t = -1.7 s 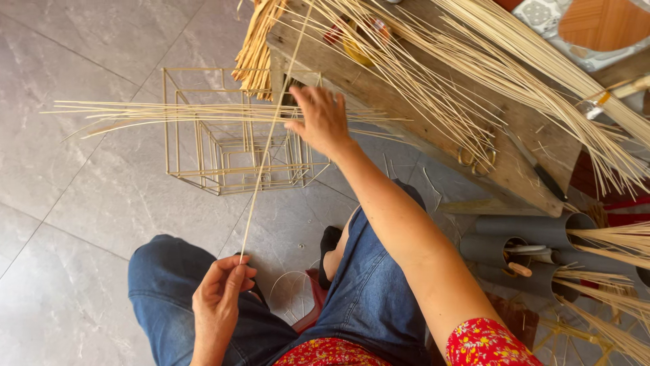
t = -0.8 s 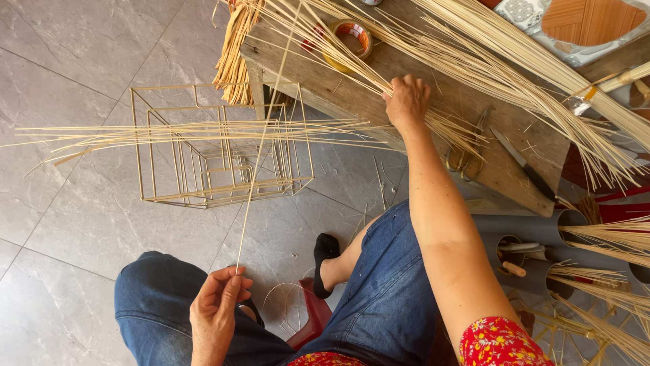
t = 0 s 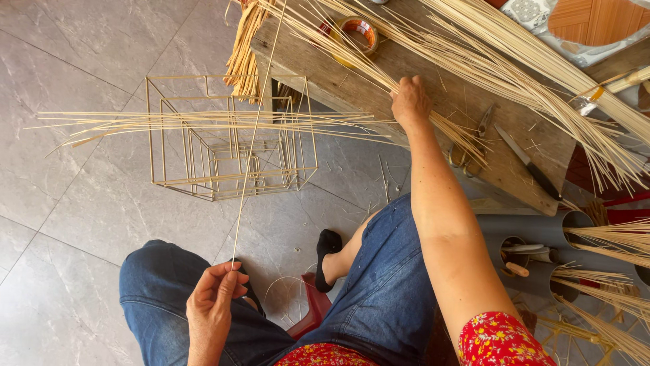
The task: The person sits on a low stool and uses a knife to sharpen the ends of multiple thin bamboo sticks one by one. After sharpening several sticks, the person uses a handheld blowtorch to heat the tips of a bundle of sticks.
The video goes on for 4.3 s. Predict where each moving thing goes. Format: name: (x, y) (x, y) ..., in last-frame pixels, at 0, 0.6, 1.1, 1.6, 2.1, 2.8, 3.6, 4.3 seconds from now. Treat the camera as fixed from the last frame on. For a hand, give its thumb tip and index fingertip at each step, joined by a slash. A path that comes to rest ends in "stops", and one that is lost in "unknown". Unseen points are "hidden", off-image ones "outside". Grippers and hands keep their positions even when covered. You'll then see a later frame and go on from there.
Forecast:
single thin bamboo stick: (256, 127) (243, 151) (403, 116) hidden hidden hidden hidden hidden
thick bundle of bamboo sticks: (374, 71) (468, 40) (459, 50) (601, 53) (575, 70) (447, 54) (90, 192) (52, 215)
thin bundle of bamboo sticks: (206, 121) (206, 121) (206, 121) (206, 121) (206, 121) (206, 121) (206, 121) (240, 50)
left hand: (233, 273)/(238, 265) (257, 237)/(263, 228) (379, 159)/(384, 147) (349, 175)/(353, 161) (340, 181)/(344, 168) (347, 171)/(332, 145) (160, 264)/(182, 269) (117, 267)/(140, 268)
right hand: (389, 92)/(401, 84) (456, 56)/(450, 63) (434, 73)/(417, 83) (569, 54)/(551, 42) (523, 55)/(505, 57) (357, 125)/(334, 142) (275, 130)/(272, 109) (310, 88)/(309, 86)

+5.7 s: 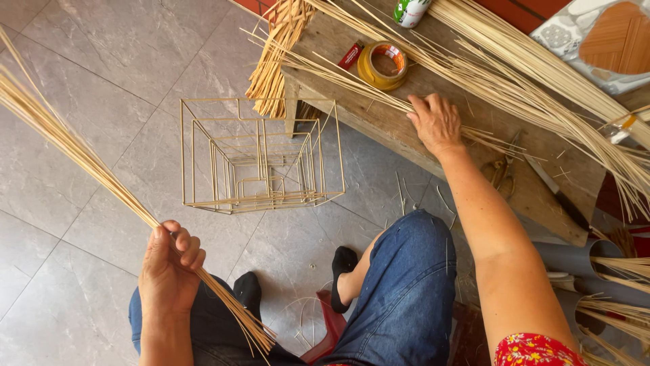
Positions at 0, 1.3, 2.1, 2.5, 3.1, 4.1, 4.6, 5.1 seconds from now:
thick bundle of bamboo sticks: (110, 183) (115, 177) (117, 174) (134, 162) (236, 139) (243, 175) stops
thin bundle of bamboo sticks: (381, 96) (397, 110) stops
blowtorch with green gas canister: (411, 11) (411, 11) outside outside (417, 189) (357, 275) (361, 298) (362, 307)
left hand: (154, 230)/(174, 229) (165, 239)/(184, 233) (165, 238)/(185, 233) (181, 213)/(194, 208) (252, 164)/(223, 139) (364, 308)/(336, 245) (371, 339)/(350, 259) (386, 343)/(340, 247)

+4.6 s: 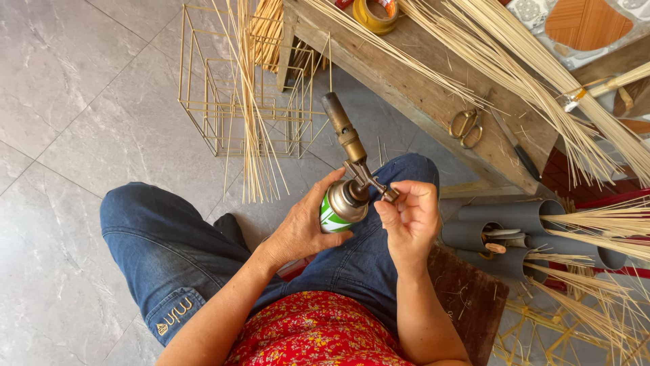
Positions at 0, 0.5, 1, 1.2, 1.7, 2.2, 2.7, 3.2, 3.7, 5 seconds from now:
blowtorch with green gas canister: (347, 199) (348, 205) (344, 206) (343, 207) (342, 202) (342, 204) (340, 202) (338, 200) (332, 209) (331, 188)
red lighter: (343, 3) (343, 3) (343, 3) (343, 3) (343, 3) (343, 3) (343, 3) (343, 3) (349, 7) (440, 74)
left hand: (352, 240)/(341, 167) (365, 240)/(333, 156) (358, 237)/(337, 157) (356, 236)/(337, 157) (356, 233)/(335, 155) (354, 234)/(337, 156) (353, 233)/(336, 154) (350, 229)/(333, 152) (342, 239)/(330, 163) (346, 220)/(323, 139)
right hand: (379, 201)/(397, 187) (367, 206)/(389, 192) (367, 202)/(383, 188) (365, 204)/(383, 189) (364, 202)/(382, 190) (364, 204)/(382, 190) (362, 202)/(379, 189) (391, 167)/(399, 148) (350, 6)/outside (413, 89)/(418, 84)

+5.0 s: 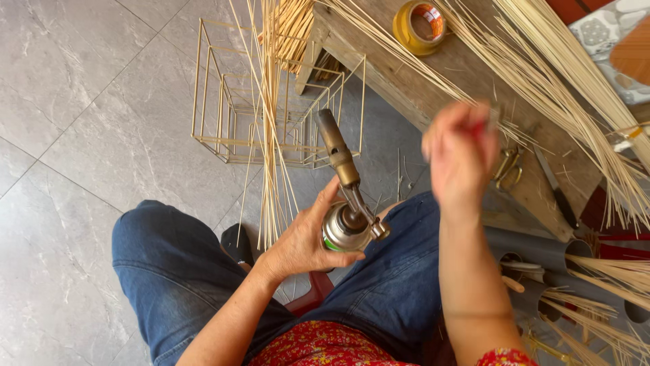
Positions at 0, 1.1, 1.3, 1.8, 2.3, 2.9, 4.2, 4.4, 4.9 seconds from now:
blowtorch with green gas canister: (346, 226) (358, 255) (355, 252) (359, 284) (363, 289) (368, 289) (365, 259) (363, 271) (357, 278)
red lighter: (483, 124) (434, 330) (468, 296) (390, 179) (376, 186) (373, 183) (460, 81) stops
left hand: (361, 261)/(341, 171) (367, 285)/(354, 191) (364, 289)/(355, 197) (361, 320)/(370, 227) (364, 325)/(377, 233) (368, 325)/(385, 232) (367, 292)/(373, 202) (362, 301)/(369, 211) (355, 306)/(367, 218)
right hand: (448, 131)/(453, 126) (387, 270)/(402, 254) (443, 291)/(427, 238) (404, 148)/(376, 170) (379, 153)/(361, 187) (378, 153)/(356, 186) (452, 240)/(448, 218) (382, 304)/(397, 268) (374, 301)/(388, 277)

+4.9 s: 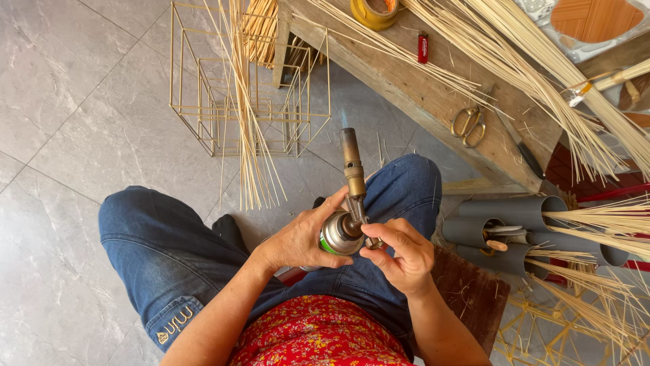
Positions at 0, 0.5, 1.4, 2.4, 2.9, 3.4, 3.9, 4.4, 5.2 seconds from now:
thick bundle of bamboo sticks: (243, 86) (243, 86) (243, 86) (247, 89) (206, 84) (213, 143) (215, 163) (224, 168) (228, 166)
blowtorch with green gas canister: (342, 233) (346, 231) (345, 218) (359, 204) (356, 207) (329, 242) (338, 222) (330, 235) (349, 203)
left hand: (345, 264)/(348, 179) (348, 262)/(353, 179) (354, 250)/(343, 162) (259, 97)/(245, 105) (204, 109)/(211, 114) (193, 201)/(198, 188) (197, 215)/(209, 206) (193, 228)/(204, 219) (185, 239)/(193, 219)
right hand: (359, 251)/(370, 225) (364, 251)/(374, 224) (337, 234)/(345, 191) (358, 203)/(358, 179) (358, 208)/(357, 185) (327, 250)/(317, 228) (337, 228)/(329, 206) (330, 242)/(319, 223) (352, 208)/(344, 186)

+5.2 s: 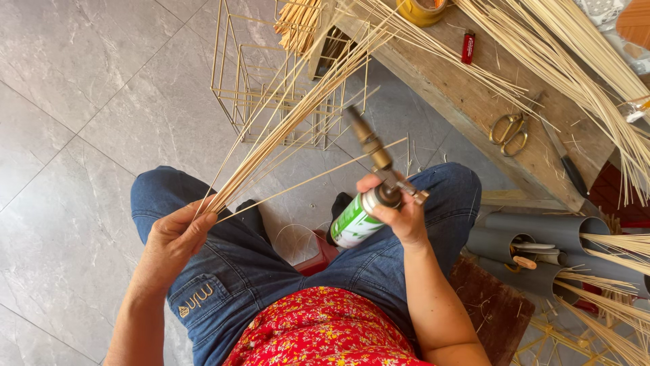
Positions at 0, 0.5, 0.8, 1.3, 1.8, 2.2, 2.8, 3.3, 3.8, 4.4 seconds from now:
thick bundle of bamboo sticks: (264, 150) (272, 157) (272, 164) (276, 163) (273, 162) (271, 161) (269, 166) (265, 168) (259, 167) (202, 144)
blowtorch with green gas canister: (376, 201) (377, 204) (394, 179) (389, 181) (378, 189) (392, 180) (393, 177) (380, 190) (405, 193) (418, 188)
left hand: (212, 217)/(220, 199) (213, 222)/(222, 204) (215, 226)/(224, 208) (212, 226)/(222, 207) (213, 225)/(221, 206) (211, 225)/(219, 207) (212, 226)/(221, 209) (212, 225)/(222, 210) (202, 218)/(211, 204) (153, 218)/(166, 206)
right hand: (378, 207)/(372, 183) (379, 209)/(373, 184) (395, 183)/(389, 157) (389, 184)/(383, 160) (379, 195)/(370, 172) (393, 184)/(386, 160) (397, 180)/(392, 155) (383, 196)/(376, 170) (417, 198)/(410, 169) (435, 192)/(431, 162)

